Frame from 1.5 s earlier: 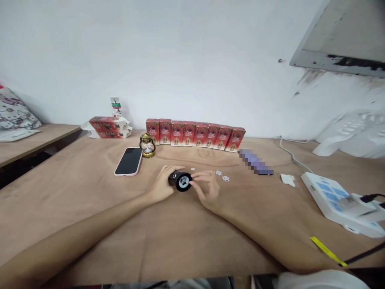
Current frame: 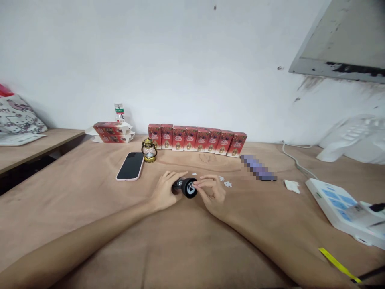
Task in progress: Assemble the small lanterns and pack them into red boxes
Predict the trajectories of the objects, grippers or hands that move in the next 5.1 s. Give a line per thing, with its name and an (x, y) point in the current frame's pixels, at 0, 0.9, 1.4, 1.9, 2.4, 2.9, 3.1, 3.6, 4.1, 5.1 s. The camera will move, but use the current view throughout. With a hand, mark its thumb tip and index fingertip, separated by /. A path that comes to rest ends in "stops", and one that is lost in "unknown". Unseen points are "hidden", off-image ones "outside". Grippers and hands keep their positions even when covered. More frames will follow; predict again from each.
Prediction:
black mini lantern: (185, 188) (173, 171) (178, 175) (178, 175) (179, 180) (181, 183) (180, 182) (181, 180) (184, 185) (174, 174)
white battery cover: (221, 178) (210, 178) (206, 178) (189, 182) (188, 181) (190, 183) (189, 182) (190, 177) (185, 175) (177, 171)
left hand: (177, 192)/(189, 174) (181, 179)/(175, 169) (182, 184)/(178, 171) (180, 183)/(176, 172) (177, 190)/(181, 176) (176, 191)/(182, 177) (177, 190)/(182, 177) (179, 190)/(181, 173) (178, 194)/(184, 177) (179, 181)/(174, 170)
right hand: (198, 185)/(197, 187) (213, 177)/(209, 171) (210, 179)/(205, 180) (193, 188)/(186, 186) (199, 187)/(190, 180) (197, 189)/(187, 184) (196, 189)/(187, 183) (191, 189)/(195, 175) (191, 191)/(194, 183) (212, 173)/(204, 165)

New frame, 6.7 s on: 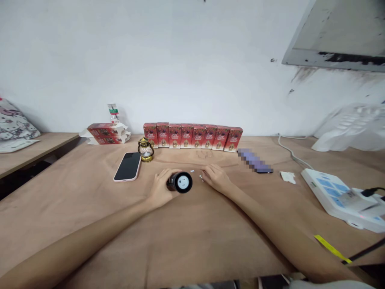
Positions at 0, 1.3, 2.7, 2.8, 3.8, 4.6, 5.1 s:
black mini lantern: (180, 182) (183, 186) (182, 184) (183, 184) (170, 165) (171, 167) (174, 168)
thin wire lantern handle: hidden hidden hidden hidden (210, 156) (197, 151) (192, 154)
left hand: (183, 191)/(182, 174) (177, 193)/(183, 175) (179, 191)/(182, 177) (179, 189)/(182, 175) (175, 177)/(171, 168) (173, 168)/(171, 163) (175, 170)/(172, 164)
right hand: (203, 171)/(201, 174) (196, 190)/(187, 191) (188, 190)/(191, 175) (189, 189)/(191, 173) (209, 157)/(206, 155) (201, 145)/(199, 148) (195, 147)/(194, 151)

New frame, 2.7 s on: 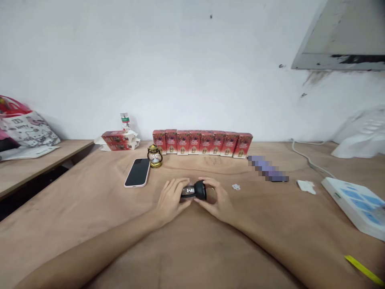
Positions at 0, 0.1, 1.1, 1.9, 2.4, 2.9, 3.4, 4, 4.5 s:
black mini lantern: (192, 191) (193, 191) (179, 171) (181, 174) (183, 175) (182, 175) (183, 175) (184, 177) (186, 179)
thin wire lantern handle: hidden hidden (219, 162) (206, 158) (202, 160) (205, 160) (203, 160) (202, 160) (199, 163)
left hand: (189, 198)/(192, 183) (188, 196)/(191, 182) (185, 183)/(181, 174) (183, 174)/(180, 169) (185, 176)/(182, 170) (186, 177)/(182, 169) (186, 178)/(182, 168) (187, 181)/(185, 170) (189, 183)/(187, 173)
right hand: (198, 198)/(201, 182) (199, 196)/(201, 180) (218, 163)/(216, 162) (211, 151)/(209, 155) (205, 154)/(204, 157) (207, 154)/(205, 157) (205, 155)/(204, 158) (205, 157)/(203, 159) (202, 161)/(195, 160)

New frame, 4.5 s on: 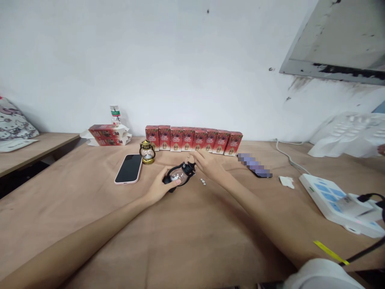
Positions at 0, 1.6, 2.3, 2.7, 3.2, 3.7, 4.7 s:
black mini lantern: (179, 175) (191, 164) (212, 161) stops
red lantern box: (105, 132) (105, 132) (107, 133) (111, 132) (106, 105) (184, 145) (187, 147)
right hand: (195, 158)/(188, 157) (187, 163)/(187, 148) (203, 157)/(204, 150) (203, 144)/(209, 135) (203, 132)/(207, 122) (198, 136)/(197, 138) (195, 150)/(196, 145)

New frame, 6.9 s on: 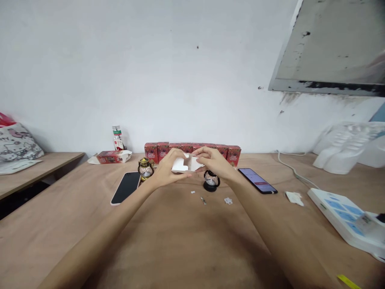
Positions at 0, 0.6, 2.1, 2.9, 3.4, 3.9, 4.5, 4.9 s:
black mini lantern: (211, 179) (211, 179) (211, 179) (211, 179) (210, 178) (206, 173) (203, 161) (203, 161)
red lantern box: (185, 164) (180, 162) (181, 164) (174, 164) (182, 168) (187, 181) (197, 184) (195, 184)
left hand: (192, 176)/(185, 160) (185, 163)/(183, 157) (192, 173)/(184, 154) (175, 165)/(170, 142) (185, 177)/(175, 154) (187, 191)/(189, 166) (196, 193)/(187, 164) (195, 193)/(181, 163)
right hand: (197, 161)/(192, 156) (190, 154)/(188, 154) (182, 162)/(184, 157) (189, 166)/(183, 157) (207, 183)/(203, 169) (214, 170)/(207, 150) (206, 160)/(209, 148) (203, 165)/(199, 148)

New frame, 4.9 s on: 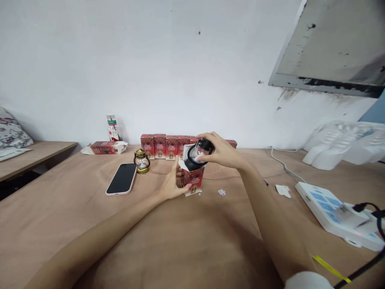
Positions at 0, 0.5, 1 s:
left hand: (190, 185)/(177, 155) (190, 185)/(176, 155) (188, 185)/(187, 160)
right hand: (199, 158)/(195, 140) (192, 169)/(193, 150) (196, 165)/(197, 170)

